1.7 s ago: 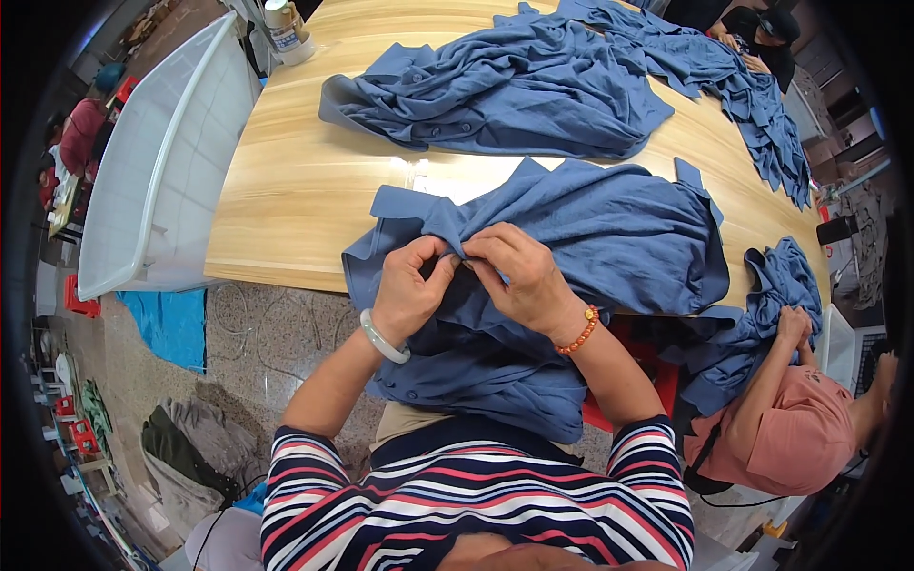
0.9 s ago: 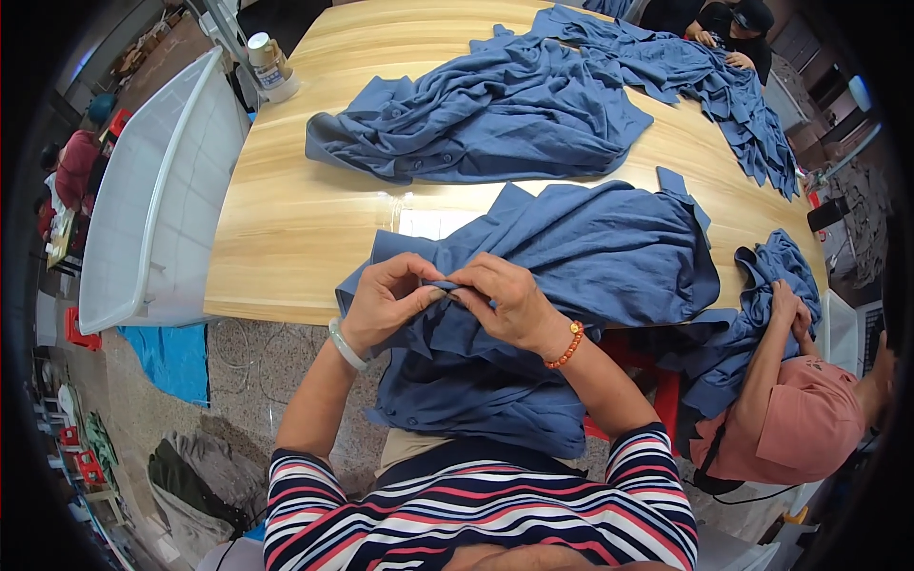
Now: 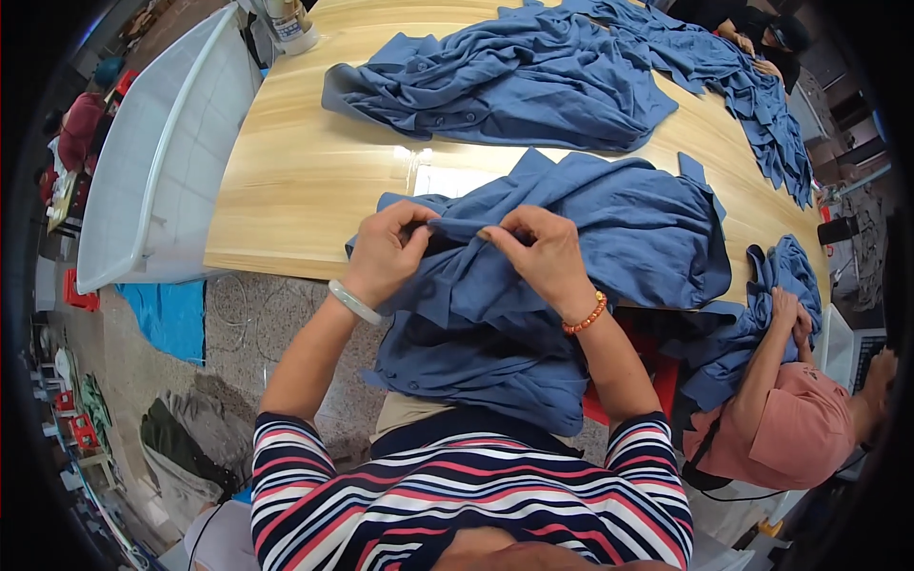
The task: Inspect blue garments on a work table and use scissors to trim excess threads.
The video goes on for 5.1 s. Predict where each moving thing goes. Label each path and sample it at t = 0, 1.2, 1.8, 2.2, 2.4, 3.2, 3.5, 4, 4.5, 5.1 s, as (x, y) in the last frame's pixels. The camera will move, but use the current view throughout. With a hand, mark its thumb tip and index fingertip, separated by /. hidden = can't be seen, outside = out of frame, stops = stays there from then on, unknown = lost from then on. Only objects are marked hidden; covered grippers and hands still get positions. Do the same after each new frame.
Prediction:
blue collared shirt: (564, 240) (571, 241) (570, 238) (571, 240) (571, 236) (587, 241) (576, 238) (532, 254) (492, 382) (492, 382)
blue collared shirt: (511, 104) (511, 104) (511, 104) (511, 104) (511, 104) (511, 104) (511, 104) (511, 104) (511, 104) (533, 176)
left hand: (424, 228)/(434, 221) (456, 288)/(450, 253) (437, 265)/(439, 260) (440, 261)/(440, 261) (438, 259)/(436, 256) (421, 257)/(422, 245) (431, 256)/(433, 248) (380, 307)/(393, 299) (355, 309)/(354, 290) (386, 192)/(402, 183)
right hand: (489, 239)/(497, 227) (466, 201)/(470, 199) (453, 242)/(454, 239) (463, 259)/(460, 247) (461, 264)/(455, 248) (448, 260)/(445, 238) (460, 256)/(464, 246) (575, 235)/(581, 192) (583, 283)/(583, 257) (611, 223)/(611, 207)

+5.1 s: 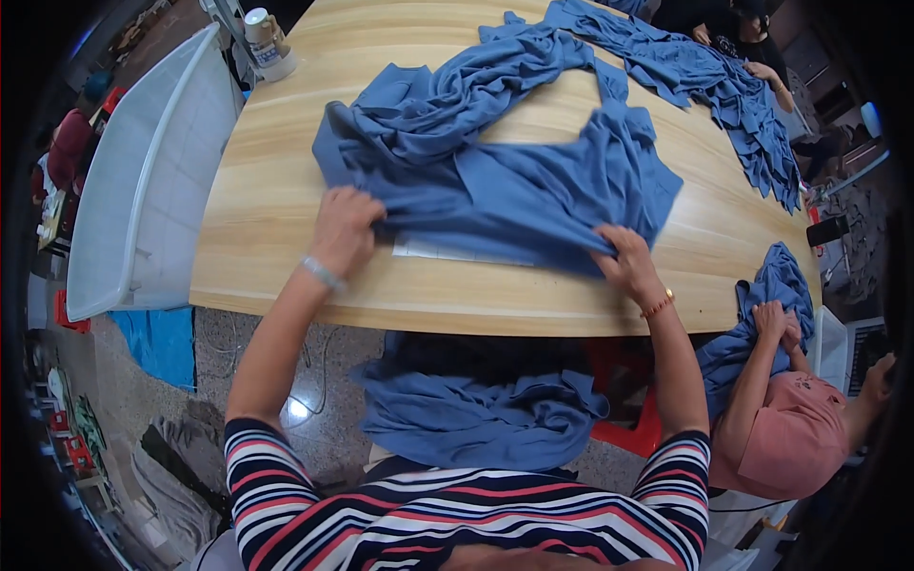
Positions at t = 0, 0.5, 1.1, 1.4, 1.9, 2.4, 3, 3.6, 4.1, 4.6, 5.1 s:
blue collared shirt: (514, 203) (518, 257) (535, 250) (549, 249) (551, 250) (530, 246) (524, 251) (524, 250) (519, 254) (534, 254) (532, 252)
blue collared shirt: (454, 93) (489, 108) (409, 86) stops
left hand: (365, 227)/(380, 217) (452, 184)/(462, 154) (456, 240)/(480, 220) (434, 241)/(442, 229) (443, 265)/(458, 249) (455, 277)/(467, 249) (469, 313)/(476, 306) (466, 302)/(470, 305) (459, 295)/(469, 265) (454, 298)/(463, 287) (456, 300)/(460, 284)
right hand: (595, 247)/(595, 229) (534, 303)/(539, 274) (483, 264)/(499, 254) (485, 261)/(489, 252) (486, 285)/(489, 270) (499, 269)/(502, 270) (506, 266)/(512, 260) (491, 300)/(488, 291) (488, 303)/(487, 292) stops

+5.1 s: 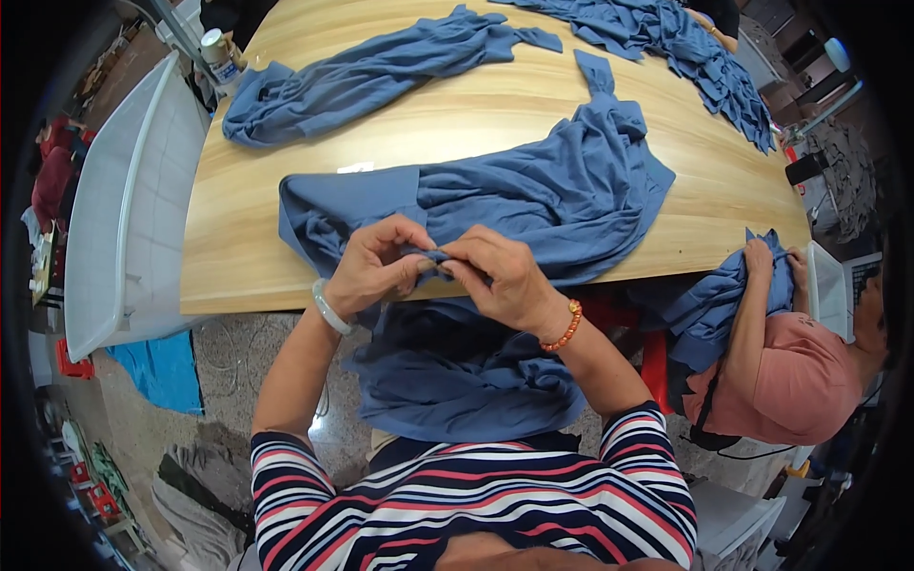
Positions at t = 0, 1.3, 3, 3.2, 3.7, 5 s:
left hand: (425, 262)/(428, 247) (431, 262)/(430, 254) (442, 266)/(442, 270) (439, 265)/(435, 265) (433, 266)/(442, 251) (402, 233)/(403, 232)
right hand: (454, 265)/(450, 253) (450, 255)/(452, 252) (461, 252)/(459, 249) (461, 263)/(456, 249) (459, 264)/(449, 248) (465, 261)/(479, 250)

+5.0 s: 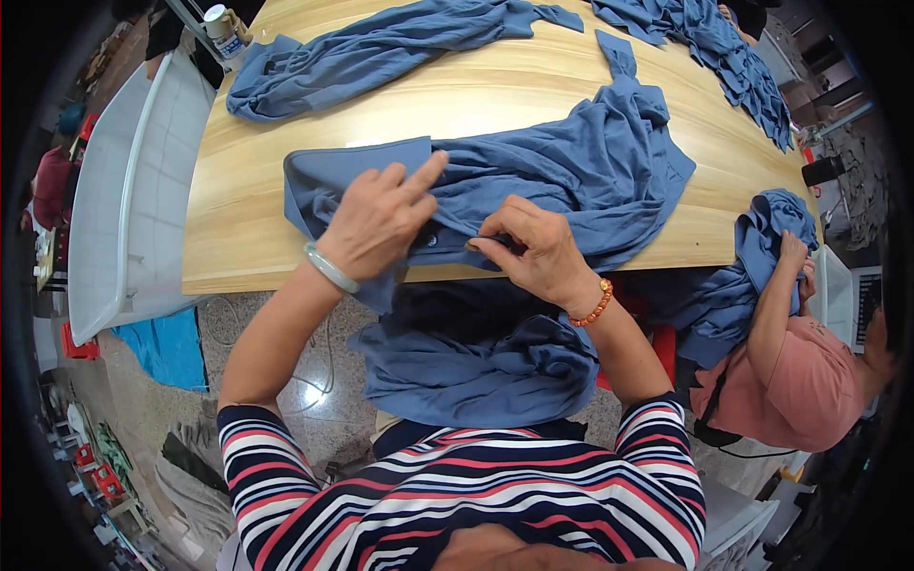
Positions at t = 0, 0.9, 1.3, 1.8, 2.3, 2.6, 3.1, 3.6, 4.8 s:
blue collared shirt: (500, 188) (506, 184) (507, 183) (496, 188) (495, 192) (493, 189) (556, 181) (568, 178) (548, 189)
left hand: (411, 213)/(412, 212) (409, 223)/(415, 209) (403, 211)/(416, 194) (416, 248)/(411, 234) (426, 250)/(429, 245) (425, 244)/(426, 240) (406, 233)/(399, 239) (408, 237)/(417, 217) (414, 242)/(409, 232)
right hand: (476, 244)/(492, 233) (437, 222)/(434, 213) (438, 218)/(442, 212) (464, 187)/(460, 183) (445, 230)/(443, 226) (443, 224)/(437, 223) (428, 238)/(429, 223) (435, 243)/(432, 229) (438, 248)/(442, 243)

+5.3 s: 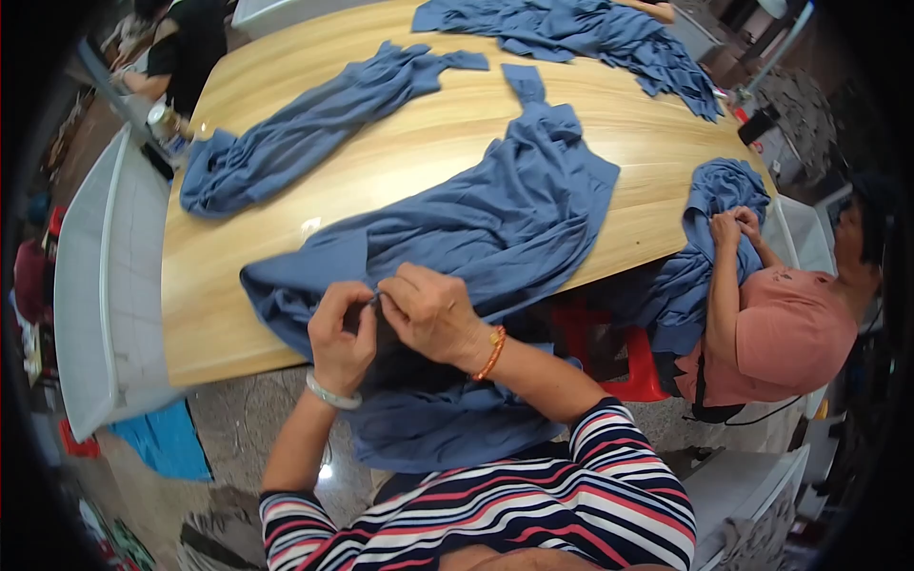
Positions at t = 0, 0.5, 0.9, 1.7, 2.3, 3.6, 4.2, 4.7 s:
blue collared shirt: (457, 240) (418, 261) (407, 254) (400, 258) (393, 263) (506, 237) (449, 255) (422, 271)
left hand: (366, 308)/(365, 299) (335, 290)/(335, 283) (338, 300)/(338, 290) (379, 333)/(366, 313) (353, 328)/(360, 323) (326, 321)/(321, 301) (345, 328)/(341, 320) (346, 326)/(339, 318)
right hand: (389, 298)/(387, 291) (398, 274)/(391, 242) (363, 295)/(354, 289) (371, 263)/(372, 262) (360, 306)/(359, 298) (353, 331)/(346, 314) (364, 332)/(363, 324) (369, 321)/(367, 316)

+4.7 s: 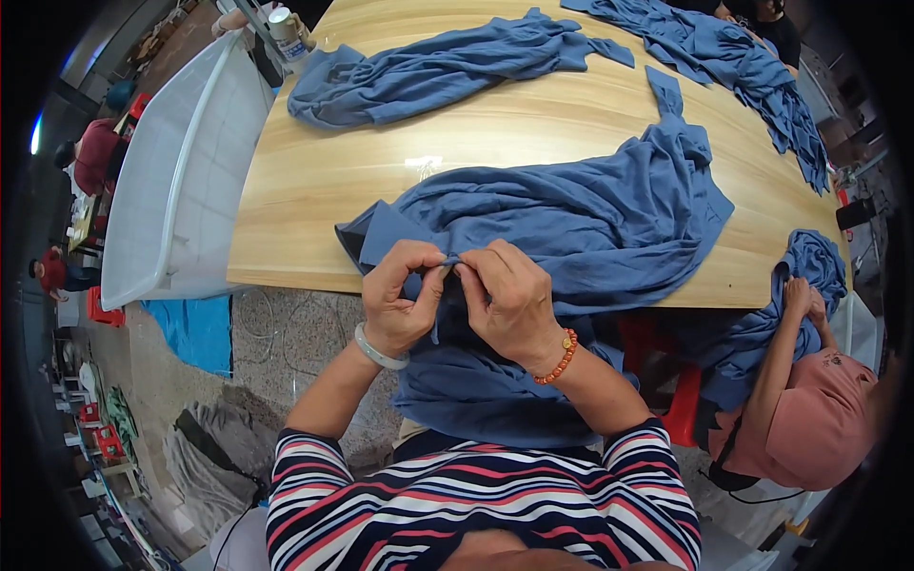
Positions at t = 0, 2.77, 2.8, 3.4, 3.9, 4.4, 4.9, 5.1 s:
blue collared shirt: (550, 231) (501, 375) stops
blue collared shirt: (431, 71) (517, 187) (525, 204) (555, 220) (543, 218) (552, 218) stops
left hand: (441, 266)/(438, 255) (469, 251)/(463, 234) (465, 255)/(460, 241) (427, 186)/(414, 176) (457, 181)/(454, 160) (491, 202)/(514, 167) (510, 190)/(523, 180) (513, 219)/(517, 196)
right hand: (468, 267)/(469, 261) (661, 180)/(649, 161) (675, 196)/(663, 177) (536, 201)/(548, 195) (522, 218)/(520, 207) (531, 207)/(531, 197) (534, 200)/(539, 201) (545, 187)/(547, 192)

